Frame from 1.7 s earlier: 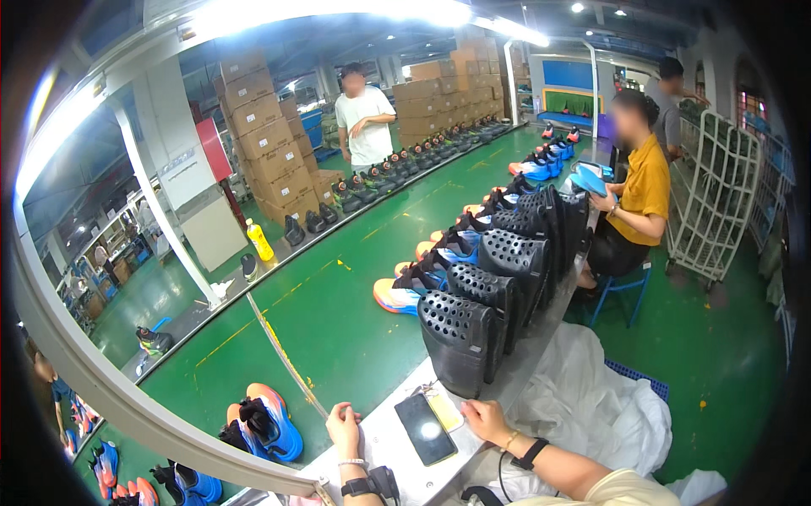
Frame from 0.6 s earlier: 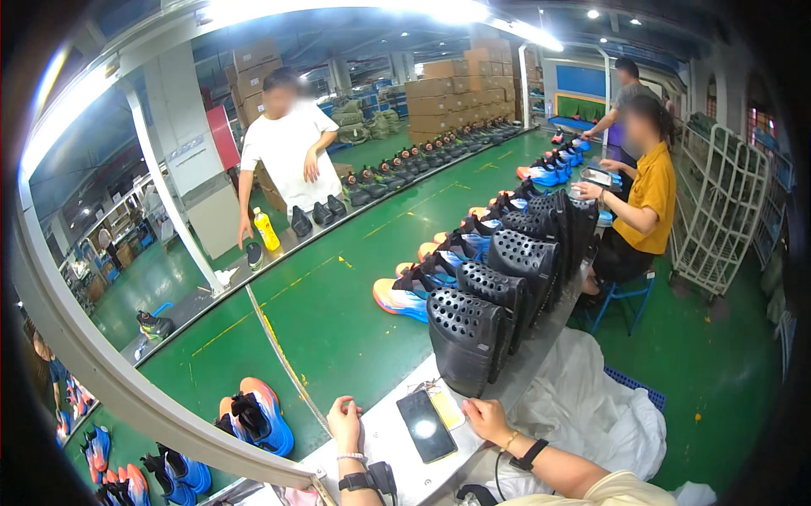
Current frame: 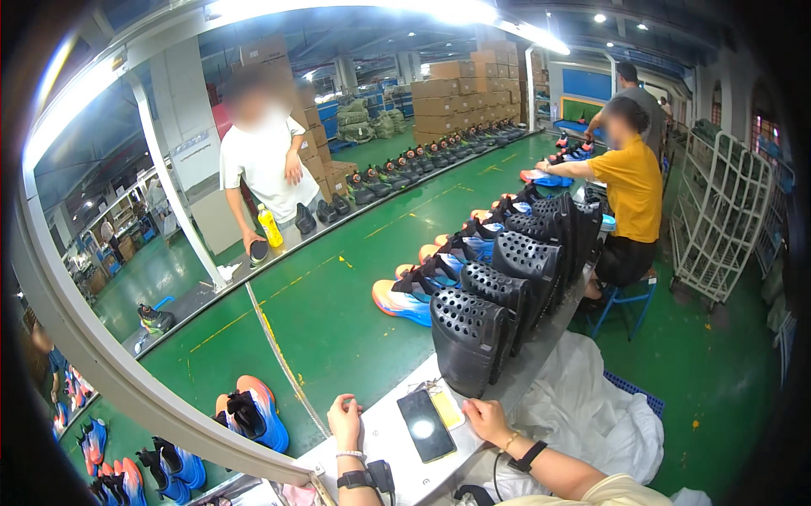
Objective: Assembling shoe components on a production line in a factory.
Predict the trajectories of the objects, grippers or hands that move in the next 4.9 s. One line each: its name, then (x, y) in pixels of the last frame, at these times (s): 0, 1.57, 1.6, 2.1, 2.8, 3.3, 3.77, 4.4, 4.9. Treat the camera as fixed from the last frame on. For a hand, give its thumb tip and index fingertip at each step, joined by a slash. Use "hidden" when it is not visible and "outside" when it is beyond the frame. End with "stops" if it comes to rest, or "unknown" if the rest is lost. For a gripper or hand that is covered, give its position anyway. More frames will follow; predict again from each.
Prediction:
left hand: (353, 401)/(353, 397) (340, 396)/(338, 386) (341, 397)/(340, 387) (346, 397)/(350, 394) stops

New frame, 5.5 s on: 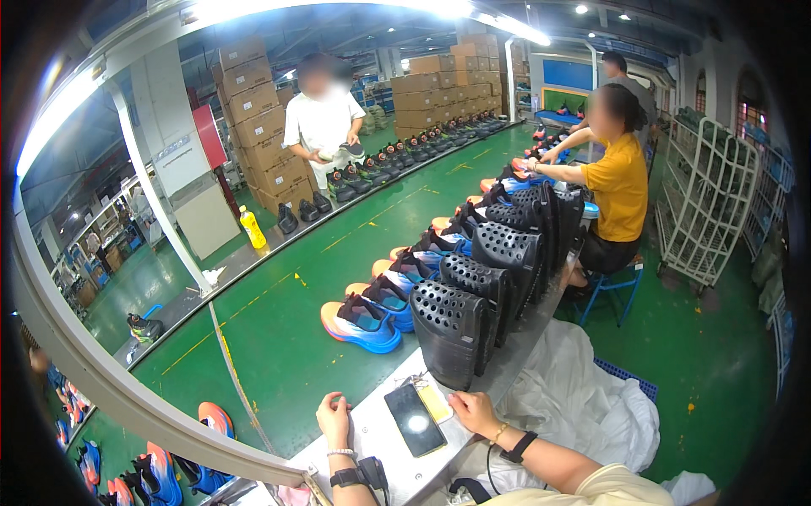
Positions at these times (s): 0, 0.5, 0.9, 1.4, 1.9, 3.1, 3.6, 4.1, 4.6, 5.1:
blue and orange sneaker: (361, 326) (361, 326) (361, 326) (361, 326) (361, 326) (361, 326) (361, 326) (361, 326) (361, 326) (325, 344)
left hand: (342, 399)/(341, 394) (343, 399)/(341, 394) (344, 399)/(342, 395) (345, 400)/(341, 395) (346, 400)/(342, 395) (343, 399)/(342, 396) (344, 400)/(342, 395) (344, 399)/(342, 395) (334, 392)/(335, 387) (337, 336)/(329, 329)
right hand: (450, 397)/(454, 403) (450, 397)/(453, 403) (450, 396)/(454, 403) (449, 396)/(455, 403) (449, 397)/(454, 402) (450, 397)/(454, 404) (450, 397)/(454, 404) (450, 396)/(454, 402) (461, 395)/(460, 402) (515, 214)/(526, 203)

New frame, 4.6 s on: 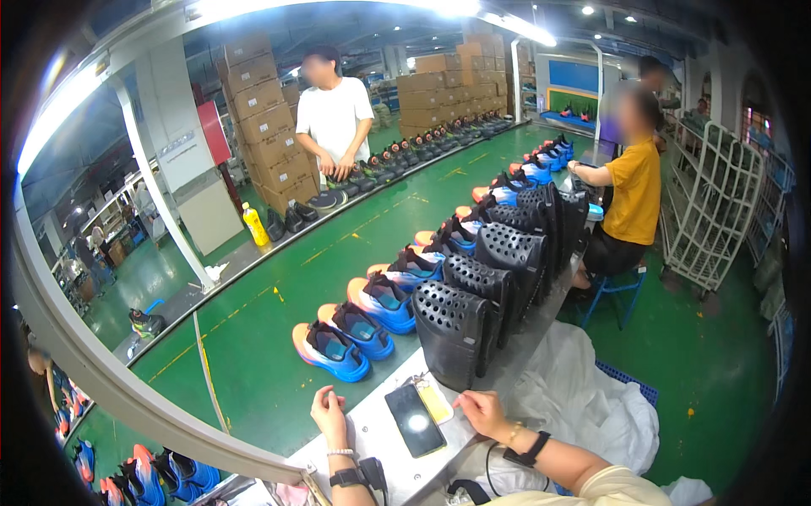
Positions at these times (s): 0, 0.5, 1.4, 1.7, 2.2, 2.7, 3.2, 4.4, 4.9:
blue and orange sneaker: (331, 350) (318, 354) (315, 372) (321, 372) (313, 378) (299, 376) (301, 378) (303, 389) (300, 383)
black perforated shoe insert: (511, 247) (511, 247) (507, 244) (485, 209) (315, 366) (305, 363) hidden hidden hidden
left hand: (334, 390)/(335, 386) (338, 335)/(330, 328) (337, 351)/(311, 334) (329, 388)/(312, 375) (350, 395)/(313, 385) (345, 395)/(324, 386) (340, 396)/(322, 394) (302, 384)/(282, 370) (292, 357)/(284, 351)
right hand: (461, 397)/(460, 404) (520, 214)/(531, 203) (523, 255)/(540, 238) (506, 232)/(528, 218) (318, 366)/(330, 349) (310, 372)/(319, 367) (307, 376)/(313, 368) (536, 183)/(540, 174) (535, 234)/(540, 209)

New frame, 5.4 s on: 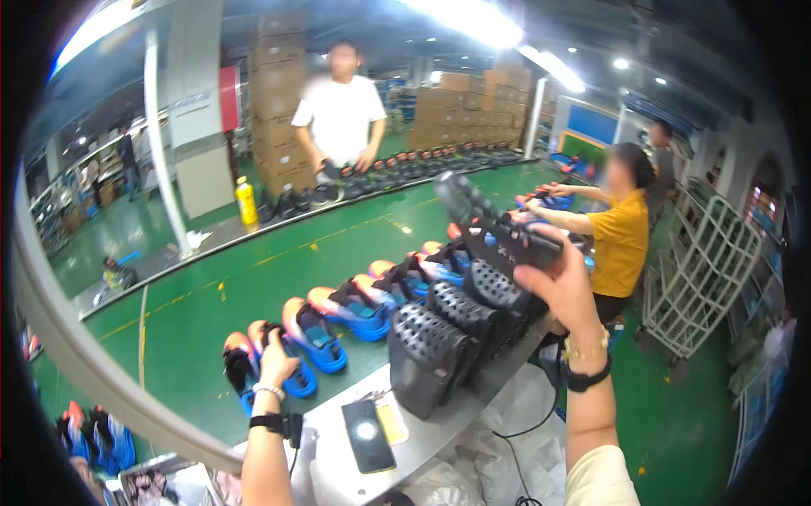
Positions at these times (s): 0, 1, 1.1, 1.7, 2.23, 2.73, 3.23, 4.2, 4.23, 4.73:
blue and orange sneaker: (281, 359) (259, 371) (260, 369) (259, 367) (234, 374) stops
blue and orange sneaker: (314, 334) (314, 334) (314, 334) (314, 334) (314, 334) (291, 360) (297, 361) (275, 363) (277, 361) (283, 365)
black perforated shoe insert: (492, 228) (268, 359) (266, 357) hidden hidden hidden hidden hidden hidden hidden
black perforated shoe insert: hidden hidden hidden hidden (501, 285) (501, 285) (487, 261) (283, 348) (284, 346) hidden
left hand: (296, 358)/(279, 329) (303, 397)/(288, 389) (302, 397)/(287, 388) (293, 396)/(274, 385) (303, 380)/(290, 364) (327, 355)/(312, 363) (289, 359)/(287, 348) (316, 391)/(297, 379) (317, 390)/(298, 379) (268, 369)/(248, 352)
right hand: (512, 278)/(523, 234) (276, 371)/(283, 362) (273, 369)/(282, 359) (263, 375)/(268, 369) (518, 268)/(533, 267) (518, 307)/(538, 283) (507, 296)/(522, 269) (287, 354)/(291, 351) (287, 353)/(291, 349) (362, 377)/(359, 339)

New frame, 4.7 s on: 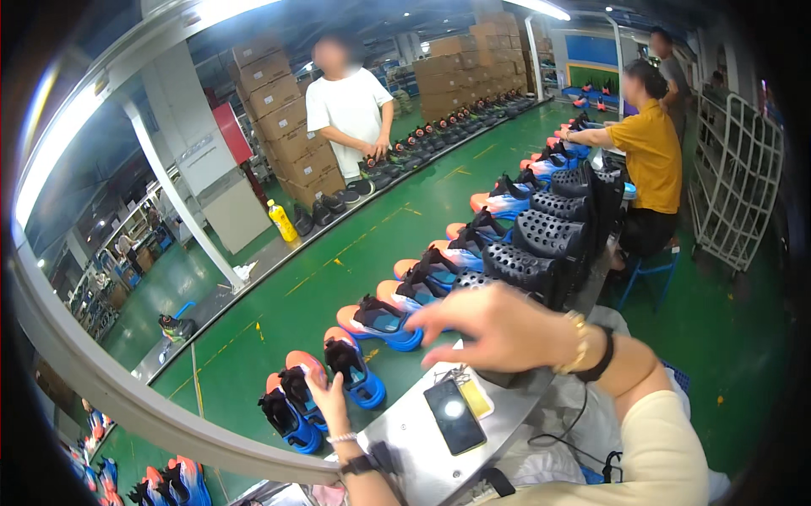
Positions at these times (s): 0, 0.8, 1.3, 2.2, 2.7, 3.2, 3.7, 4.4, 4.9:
blue and orange sneaker: (354, 368) (342, 376) (348, 373) (294, 407) stops
blue and orange sneaker: (380, 324) (380, 324) (380, 324) (359, 361) (351, 358) (344, 365) (340, 363) (325, 378) (325, 378)
blue and orange sneaker: (412, 301) (412, 301) (412, 301) (412, 301) (412, 301) (412, 301) (412, 301) (380, 334) (373, 351)
black perforated shoe insert: (560, 206) (556, 207) (612, 160) (354, 355) (358, 345) (344, 356) hidden hidden hidden
black perforated shoe insert: hidden hidden hidden hidden hidden hidden (546, 229) (543, 233) (544, 207)
left hand: (340, 376)/(316, 365) (343, 383)/(320, 359) (335, 352)/(320, 333) (398, 381)/(382, 369) (400, 380)/(382, 373) (391, 383)/(377, 378) (371, 386)/(351, 381) (392, 326)/(391, 325) (377, 348)/(355, 318)
right hand: (432, 364)/(421, 325) (575, 228)/(576, 199) (631, 189)/(633, 159) (367, 358)/(370, 343) (371, 351)/(373, 344) (353, 359)/(362, 354) (336, 381)/(345, 373) (560, 239)/(578, 228) (565, 232)/(580, 200)

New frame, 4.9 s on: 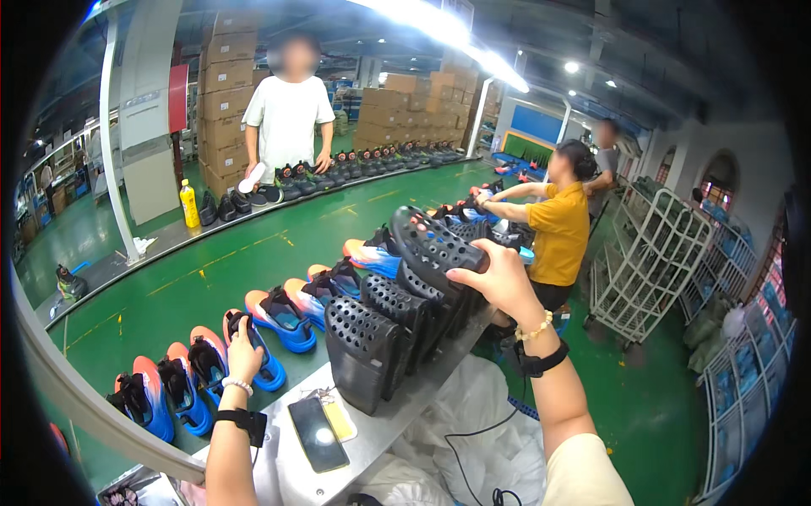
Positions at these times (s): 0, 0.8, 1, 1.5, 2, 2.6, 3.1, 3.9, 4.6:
blue and orange sneaker: (255, 350) (242, 356) (244, 351) (239, 349) (235, 360) (246, 361) (237, 370) (223, 365) (223, 365)
blue and orange sneaker: (281, 320) (281, 320) (281, 320) (281, 320) (281, 320) (281, 320) (281, 320) (255, 339) (245, 353)
black perforated shoe insert: (437, 248) (246, 342) (248, 336) hidden hidden hidden hidden hidden hidden
black perforated shoe insert: hidden hidden hidden hidden (455, 254) (455, 254) (460, 251) (320, 363) (241, 343)
left hand: (259, 349)/(244, 315) (268, 382)/(244, 367) (277, 379)/(260, 363) (271, 380)/(257, 371) (223, 381)/(206, 350) (249, 364)/(237, 339) (232, 379)/(223, 348) (277, 366)/(262, 351) (269, 385)/(258, 372)
right hand: (452, 273)/(474, 249) (245, 349)/(253, 331) (251, 350)/(256, 342) (246, 343)/(250, 341) (379, 325)/(376, 299) (473, 248)/(474, 245) (468, 273)/(480, 250) (365, 398)/(371, 342) (252, 356)/(254, 347)

